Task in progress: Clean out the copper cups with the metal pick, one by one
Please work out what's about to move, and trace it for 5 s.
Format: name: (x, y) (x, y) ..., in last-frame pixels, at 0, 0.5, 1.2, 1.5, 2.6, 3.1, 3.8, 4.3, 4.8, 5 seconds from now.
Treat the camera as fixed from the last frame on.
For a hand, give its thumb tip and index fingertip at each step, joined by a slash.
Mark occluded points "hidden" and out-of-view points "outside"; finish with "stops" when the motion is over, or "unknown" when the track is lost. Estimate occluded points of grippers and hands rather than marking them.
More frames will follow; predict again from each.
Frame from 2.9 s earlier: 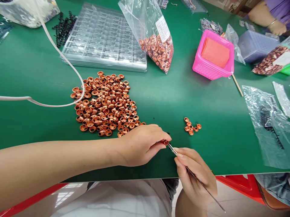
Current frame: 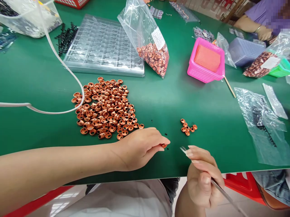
metal tweezers pick: (213, 181) (175, 186) (174, 186) (173, 180) (213, 178) (218, 162) (192, 150) stops
small copper cup: (164, 145) (165, 155) (164, 157) (162, 154) hidden hidden hidden hidden hidden hidden
small copper cup: (183, 121) (183, 121) (183, 121) (183, 121) (183, 120) (167, 136) (157, 137) stops
left hand: (162, 146)/(171, 146) (164, 155)/(173, 154) (163, 157)/(170, 161) (160, 153)/(164, 156) (181, 121)/(184, 121) (162, 138)/(167, 137) (156, 140)/(161, 140) stops
right hand: (207, 176)/(195, 164) (170, 163)/(166, 156) (167, 164)/(161, 159) (169, 160)/(164, 159) (198, 157)/(200, 156) (208, 153)/(200, 145) (178, 145)/(179, 141) stops

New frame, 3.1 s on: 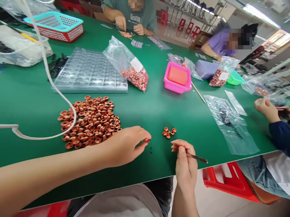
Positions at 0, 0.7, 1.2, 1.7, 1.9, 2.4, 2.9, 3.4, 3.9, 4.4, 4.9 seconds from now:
metal tweezers pick: (190, 155) (169, 149) (170, 150) (170, 150) (170, 150) (170, 166) (168, 165) (167, 166) (165, 167) (166, 167) (165, 170)
small copper cup: (147, 140) (139, 142) (139, 142) (139, 142) (139, 142) (141, 149) stops
left hand: (144, 142)/(148, 142) (139, 145)/(143, 145) (139, 144)/(143, 144) (139, 144)/(143, 144) (139, 144)/(143, 143) (141, 150)/(146, 149) stops
right hand: (182, 149)/(176, 144) (158, 147)/(159, 143) (158, 148)/(159, 144) (158, 148)/(159, 144) (159, 147)/(159, 144) (160, 162)/(159, 159) (157, 161)/(156, 156) (156, 160)/(153, 156) (155, 161)/(152, 156) stops

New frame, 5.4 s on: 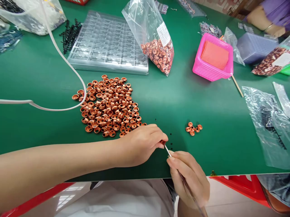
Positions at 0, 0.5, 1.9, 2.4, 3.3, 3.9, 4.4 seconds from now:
metal tweezers pick: (184, 180) (208, 168) (228, 188) (207, 163) (201, 163) (202, 164) (202, 172)
small copper cup: (188, 129) (188, 129) (188, 129) (163, 139) (163, 139) (163, 139) (165, 143)
left hand: (163, 143)/(167, 144) (162, 146)/(167, 144) (188, 131)/(187, 129) (162, 141)/(166, 142) (163, 140)/(166, 142) (162, 140)/(165, 142) (164, 144)/(168, 145)
right hand: (174, 166)/(172, 161) (191, 157)/(198, 158) (216, 174)/(221, 177) (189, 157)/(194, 155) (184, 156)/(187, 155) (184, 156)/(188, 154) (183, 159)/(187, 161)

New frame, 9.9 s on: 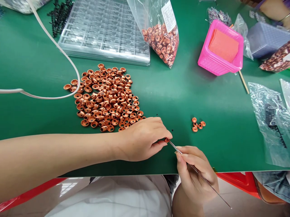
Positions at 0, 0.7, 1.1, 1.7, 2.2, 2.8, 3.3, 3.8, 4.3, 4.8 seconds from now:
metal tweezers pick: (199, 174) (198, 171) (201, 174) (205, 175) (205, 174) (202, 175) (202, 175) (201, 177) (204, 179) (193, 189)
small copper cup: (167, 140) (167, 140) (168, 143) (170, 143) (169, 141) (169, 142) (169, 141) (169, 141) (169, 141) (170, 147)
left hand: (166, 141)/(171, 142) (165, 140)/(171, 142) (166, 142)/(170, 145) (170, 143)/(175, 144) (169, 141)/(174, 143) (169, 143)/(174, 142) (168, 142)/(175, 142) (168, 142)/(175, 142) (168, 142)/(174, 143) (170, 148)/(175, 149)
right hand: (180, 157)/(183, 157) (179, 156)/(182, 156) (180, 158)/(185, 159) (181, 159)/(187, 161) (183, 158)/(190, 159) (180, 157)/(186, 158) (181, 157)/(186, 159) (181, 159)/(184, 159) (185, 160)/(190, 162) (180, 162)/(179, 155)

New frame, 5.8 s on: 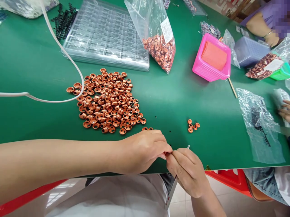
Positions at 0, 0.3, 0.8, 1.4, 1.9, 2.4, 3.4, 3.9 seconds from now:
metal tweezers pick: (176, 180) (176, 179) (177, 178) (173, 172) (193, 181) (180, 181) (176, 173) (175, 177)
left hand: (167, 153)/(171, 156) (168, 152)/(172, 155) (168, 152)/(172, 155) (166, 148)/(171, 151) (169, 148)/(175, 151) (166, 151)/(173, 151) (166, 152)/(170, 153) (164, 152)/(168, 155)
right hand: (170, 164)/(163, 156) (171, 164)/(164, 155) (172, 164)/(165, 155) (168, 158)/(163, 151) (180, 158)/(182, 155) (175, 159)/(172, 154) (172, 161)/(167, 152) (172, 164)/(166, 154)

